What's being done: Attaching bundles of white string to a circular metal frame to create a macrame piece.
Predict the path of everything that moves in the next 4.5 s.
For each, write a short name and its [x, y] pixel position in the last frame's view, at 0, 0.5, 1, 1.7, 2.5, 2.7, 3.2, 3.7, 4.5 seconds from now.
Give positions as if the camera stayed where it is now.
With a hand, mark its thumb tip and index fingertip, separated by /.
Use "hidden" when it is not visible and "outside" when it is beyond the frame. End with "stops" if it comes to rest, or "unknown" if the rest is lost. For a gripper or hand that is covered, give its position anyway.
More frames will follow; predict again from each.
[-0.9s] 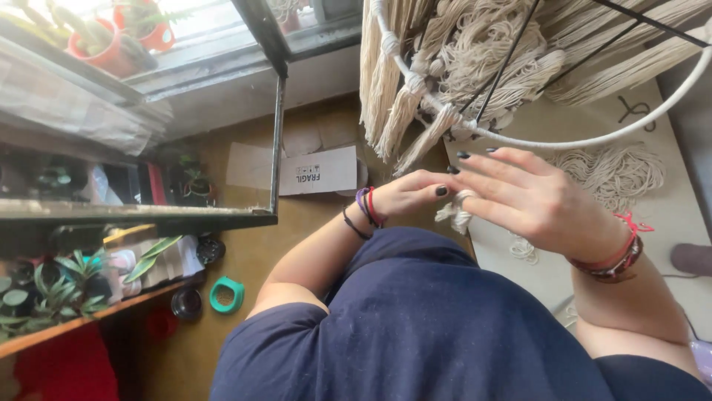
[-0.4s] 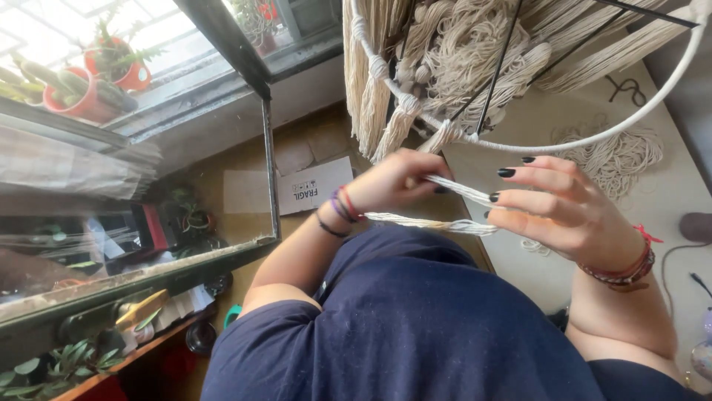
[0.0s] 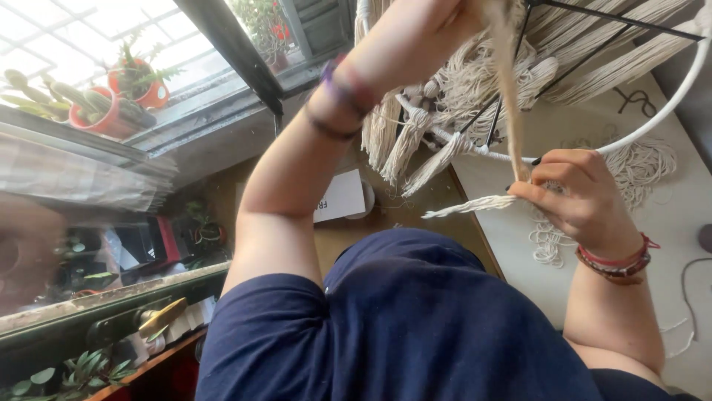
bundle of white string: [514, 145] [477, 122] [447, 148] [464, 143] [457, 149] [458, 148] [458, 148] [459, 144] [457, 140]
left hand: [468, 39]/[476, 36] [480, 12]/[490, 12] [434, 89]/[462, 88] [474, 160]/[464, 146] [470, 172]/[464, 177] [462, 162]/[463, 177] [462, 162]/[466, 177] [457, 159]/[463, 170] [478, 151]/[468, 128]
right hand: [521, 190]/[512, 187] [501, 153]/[494, 154] [483, 139]/[474, 140] [480, 128]/[475, 133] [474, 138]/[482, 135] [472, 139]/[480, 136] [473, 135]/[472, 134] [472, 134]/[466, 128] [474, 144]/[478, 139]

